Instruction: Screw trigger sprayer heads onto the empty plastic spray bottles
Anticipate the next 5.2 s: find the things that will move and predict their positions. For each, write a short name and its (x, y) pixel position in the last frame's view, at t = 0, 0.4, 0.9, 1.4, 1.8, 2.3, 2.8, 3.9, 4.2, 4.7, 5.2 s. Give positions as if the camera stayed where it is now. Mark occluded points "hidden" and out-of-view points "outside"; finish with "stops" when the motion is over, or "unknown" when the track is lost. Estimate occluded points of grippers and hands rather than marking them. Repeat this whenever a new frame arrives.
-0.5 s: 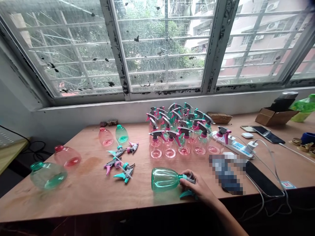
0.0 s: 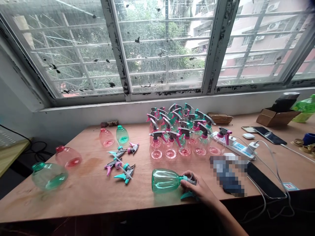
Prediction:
translucent green plastic bottle: (166, 180) (166, 181) (162, 177) (162, 175) (164, 172) (164, 179) stops
teal and gray trigger sprayer head: (190, 184) (189, 183) (185, 178) stops

